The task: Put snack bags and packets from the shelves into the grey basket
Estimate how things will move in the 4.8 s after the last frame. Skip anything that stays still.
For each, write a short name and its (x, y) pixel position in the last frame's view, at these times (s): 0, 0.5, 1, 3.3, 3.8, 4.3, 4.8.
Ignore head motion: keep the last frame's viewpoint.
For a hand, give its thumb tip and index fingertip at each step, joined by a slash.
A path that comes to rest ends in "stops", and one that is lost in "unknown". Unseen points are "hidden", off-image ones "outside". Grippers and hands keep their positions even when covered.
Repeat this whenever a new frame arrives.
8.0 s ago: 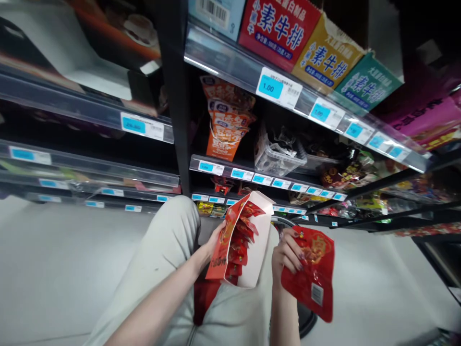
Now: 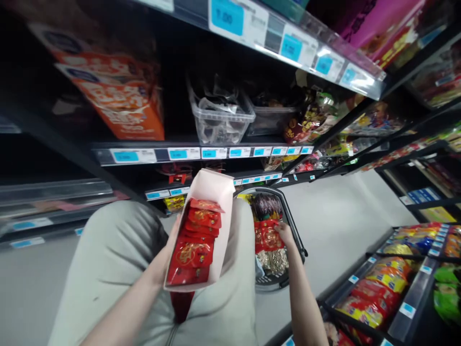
red snack packet: (269, 235) (259, 237) hidden hidden hidden hidden hidden
red snack packet: hidden hidden (197, 252) (258, 237) (262, 237) (262, 237) hidden
right hand: (273, 223)/(274, 224) (267, 223)/(266, 224) (214, 263)/(211, 255) (265, 225)/(264, 227) unknown

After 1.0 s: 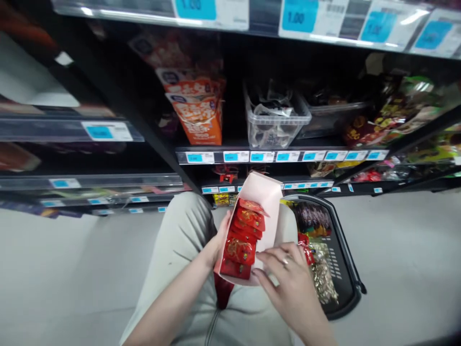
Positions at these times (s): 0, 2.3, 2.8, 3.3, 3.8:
red snack packet: (239, 251) (298, 250) (303, 252) (303, 252) hidden
right hand: (257, 268)/(255, 259) (308, 239)/(307, 241) unknown

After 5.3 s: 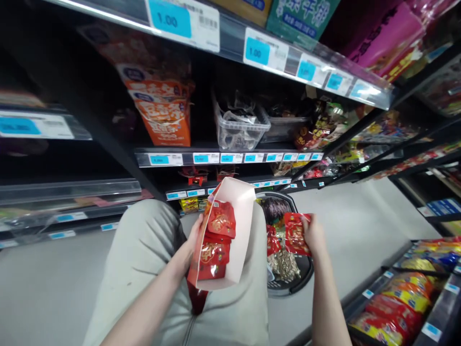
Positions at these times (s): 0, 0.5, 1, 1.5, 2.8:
red snack packet: (296, 234) (268, 237) hidden hidden hidden
red snack packet: (222, 220) (223, 220) (223, 219) (221, 220) (287, 238)
right hand: (301, 218)/(302, 218) (274, 230)/(273, 229) (244, 236)/(245, 229) (237, 212)/(230, 213) (288, 220)/(285, 223)

